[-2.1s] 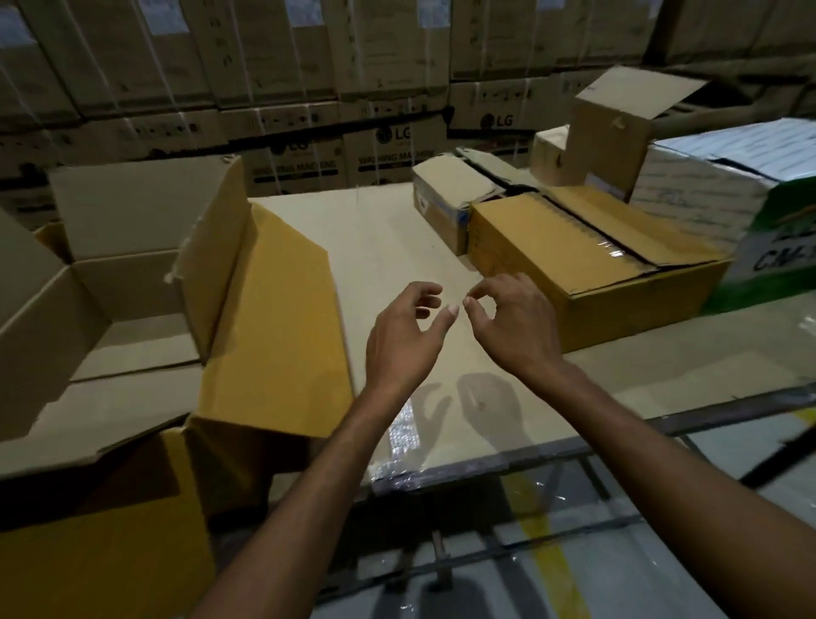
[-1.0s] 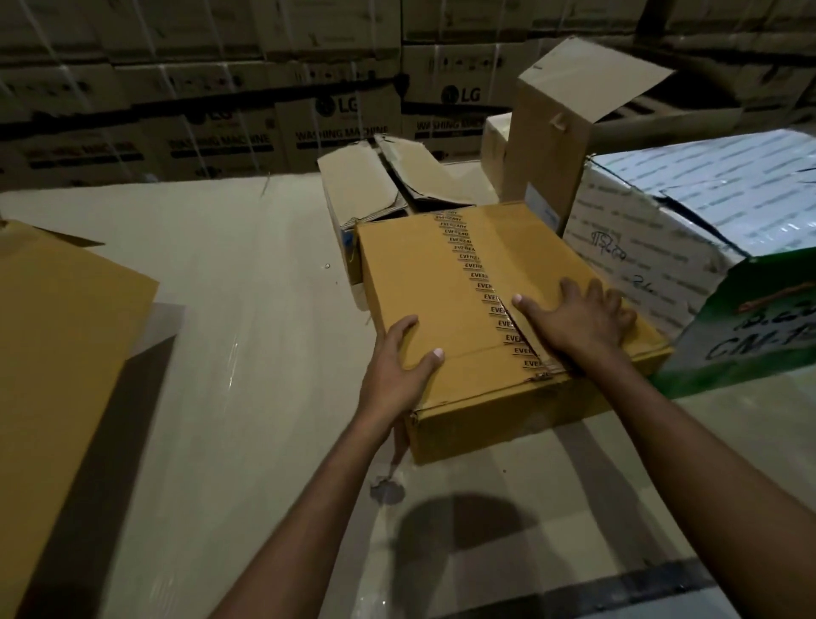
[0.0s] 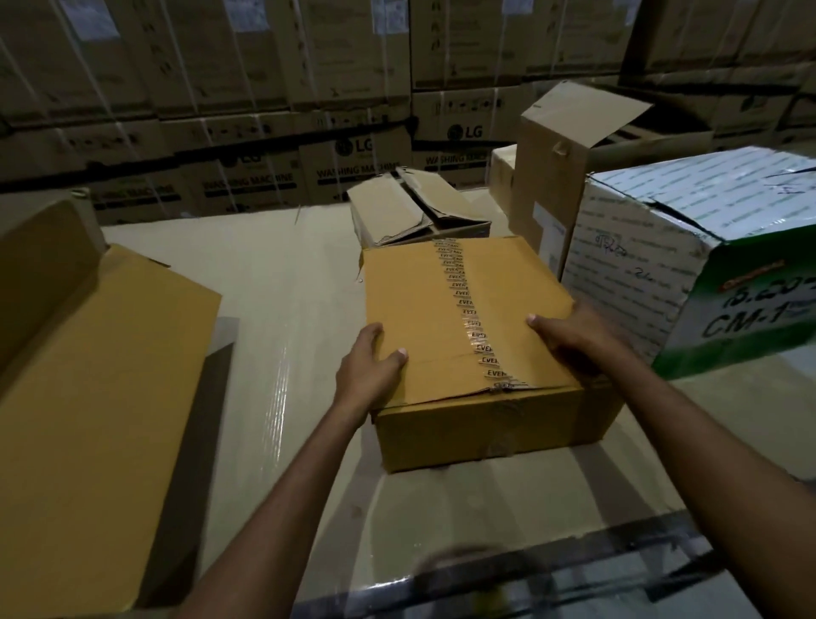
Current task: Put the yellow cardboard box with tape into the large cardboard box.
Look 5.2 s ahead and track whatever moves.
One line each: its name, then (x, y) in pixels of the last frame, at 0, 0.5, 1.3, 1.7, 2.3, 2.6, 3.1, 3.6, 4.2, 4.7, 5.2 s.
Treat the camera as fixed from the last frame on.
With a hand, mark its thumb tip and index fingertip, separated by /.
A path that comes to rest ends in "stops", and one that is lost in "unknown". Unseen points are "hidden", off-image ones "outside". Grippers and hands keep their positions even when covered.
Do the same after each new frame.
yellow cardboard box with tape: (478, 342) (363, 373) hidden hidden hidden outside outside outside outside outside outside
left hand: (405, 343)/(379, 321) (255, 324)/(242, 303) unknown
right hand: (524, 311)/(570, 309) (455, 303)/(487, 293) (109, 24)/outside unknown

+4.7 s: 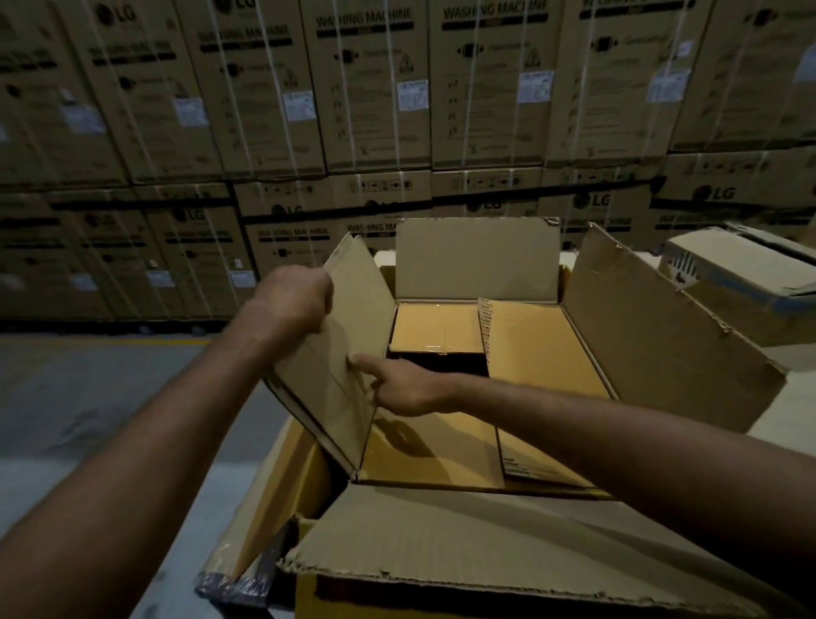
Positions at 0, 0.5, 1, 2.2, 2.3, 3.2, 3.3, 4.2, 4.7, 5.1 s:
yellow cardboard box with tape: (465, 402) (490, 403) (502, 383) (494, 419) (498, 426) (472, 394) (471, 393) (469, 402) (489, 409) (489, 409)
left hand: (323, 320)/(325, 304) (470, 403)/(481, 387) (634, 433)/(675, 379) (468, 494)/(475, 484) (473, 501)/(475, 487) (428, 313)/(435, 275) (416, 309)/(421, 271) (404, 322)/(421, 290) (491, 338)/(494, 305) (620, 358)/(601, 308)
right hand: (373, 394)/(353, 365) (497, 381)/(499, 367) (651, 326)/(647, 310) unknown

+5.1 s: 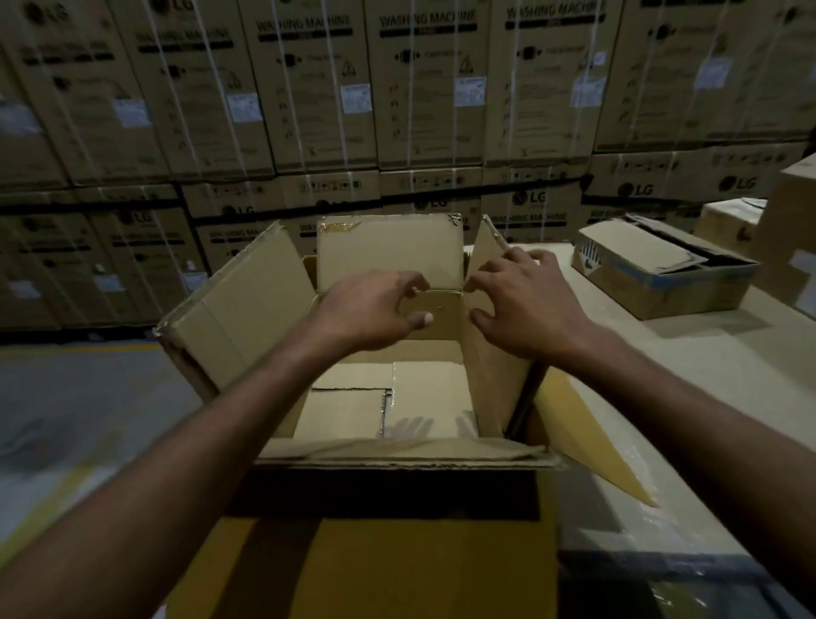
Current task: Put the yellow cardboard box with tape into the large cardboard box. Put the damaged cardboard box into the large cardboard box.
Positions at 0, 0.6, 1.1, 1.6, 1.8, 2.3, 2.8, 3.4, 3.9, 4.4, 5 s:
damaged brown cardboard box: (663, 265) (663, 265) (663, 265) (663, 265) (663, 265) (663, 270) (661, 273) (699, 232) (745, 199) (740, 238) (727, 48)
left hand: (435, 311)/(430, 274) (715, 394)/(691, 325) (731, 394)/(723, 345) (773, 293)/(740, 276) (751, 273)/(736, 261) (683, 254)/(664, 251) (676, 259)/(637, 254) (725, 253)/(652, 236) (760, 231)/(700, 190) (785, 177)/(700, 151) outside
right hand: (462, 308)/(463, 284) (677, 368)/(670, 346) (746, 381)/(741, 365) (758, 294)/(751, 292) (752, 260)/(745, 259) (712, 249)/(706, 254) (705, 247)/(728, 245) outside outside outside outside

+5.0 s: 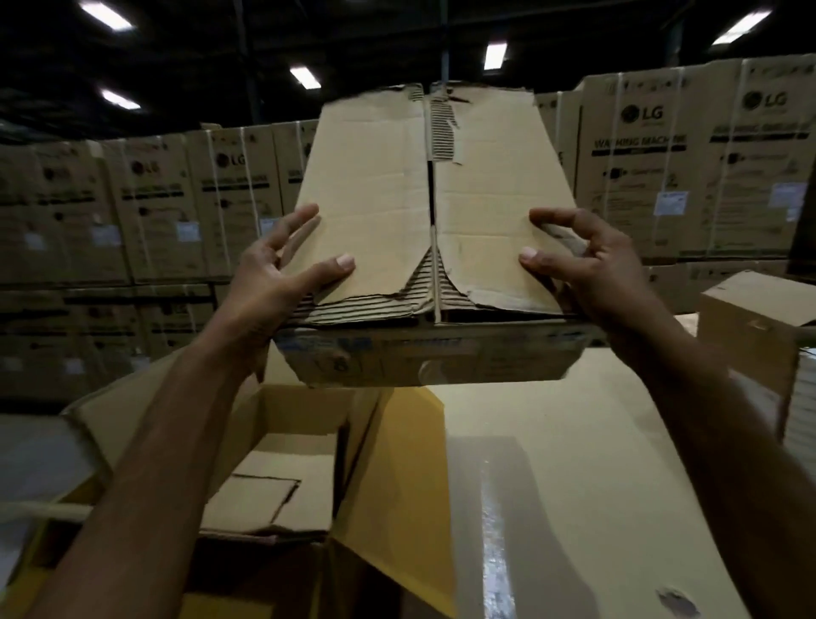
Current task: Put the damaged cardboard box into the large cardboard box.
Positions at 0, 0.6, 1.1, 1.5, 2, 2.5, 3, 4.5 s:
damaged brown cardboard box: (433, 236) (216, 294) (261, 420) (274, 446) (280, 459) (252, 457) (265, 459) (243, 455)
left hand: (347, 261)/(319, 202) (121, 274)/(130, 249) (192, 370)/(198, 378) (208, 415)/(220, 405) (194, 470)/(223, 448) (202, 374)/(209, 362) (177, 420)/(196, 411) (177, 468)/(184, 477)
right hand: (528, 251)/(532, 208) (262, 271)/(284, 252) (296, 361)/(305, 377) (304, 412)/(321, 416) (265, 456)/(281, 447) (186, 398)/(186, 392) (247, 439)/(259, 435) unknown

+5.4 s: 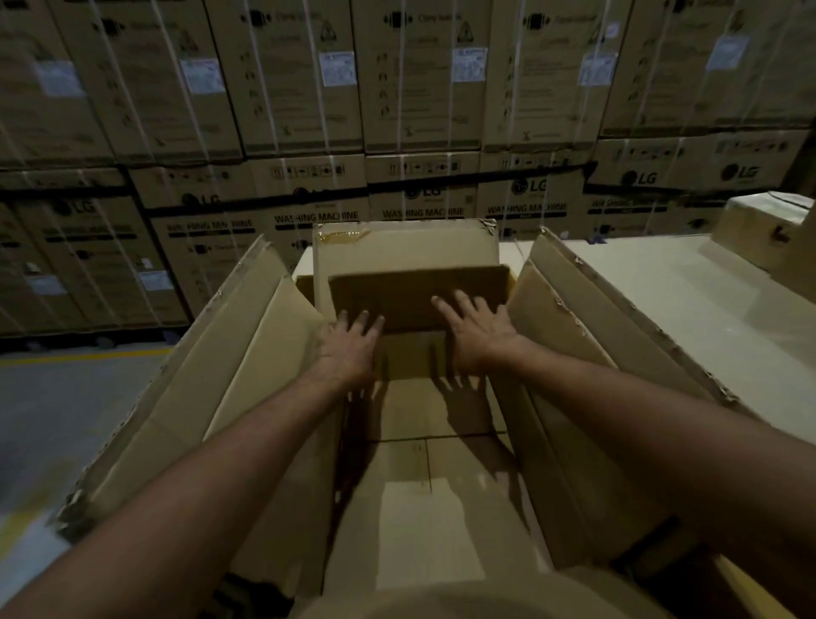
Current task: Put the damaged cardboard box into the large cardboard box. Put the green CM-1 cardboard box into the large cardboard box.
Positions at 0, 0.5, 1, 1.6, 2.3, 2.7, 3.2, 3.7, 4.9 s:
damaged brown cardboard box: (427, 440) (422, 433) (425, 433) (420, 454) (461, 448) stops
left hand: (381, 376)/(379, 316) (333, 347)/(357, 296) (333, 367)/(358, 318) (302, 408)/(300, 364) (403, 464)/(392, 415) (576, 611)/(524, 517) outside unknown
right hand: (453, 363)/(436, 293) (479, 333)/(462, 291) (474, 363)/(472, 332) (549, 384)/(539, 353) (504, 491)/(487, 426) (632, 608)/(595, 517) outside unknown

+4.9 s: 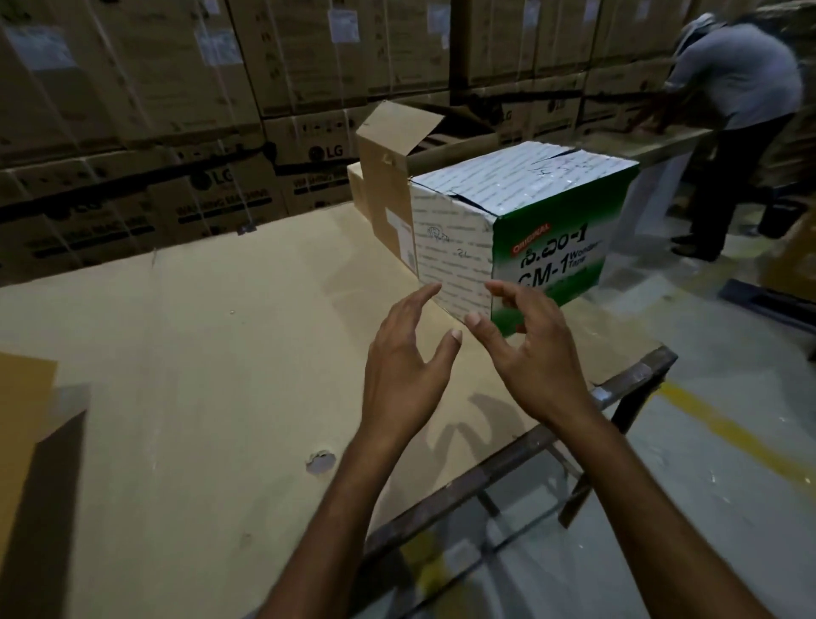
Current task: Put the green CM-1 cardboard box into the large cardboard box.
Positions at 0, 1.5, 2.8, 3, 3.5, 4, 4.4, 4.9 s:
green and white CM-1 box: (516, 230) (497, 246) (405, 311) (360, 263) (227, 195) outside hidden hidden
left hand: (461, 324)/(442, 276) (498, 254)/(481, 270) (434, 330)/(322, 302) (412, 336)/(293, 289) (164, 378)/outside unknown
right hand: (476, 308)/(489, 280) (615, 191)/(617, 194) (554, 232)/(520, 177) (527, 227)/(507, 153) (431, 192)/(433, 88) outside unknown

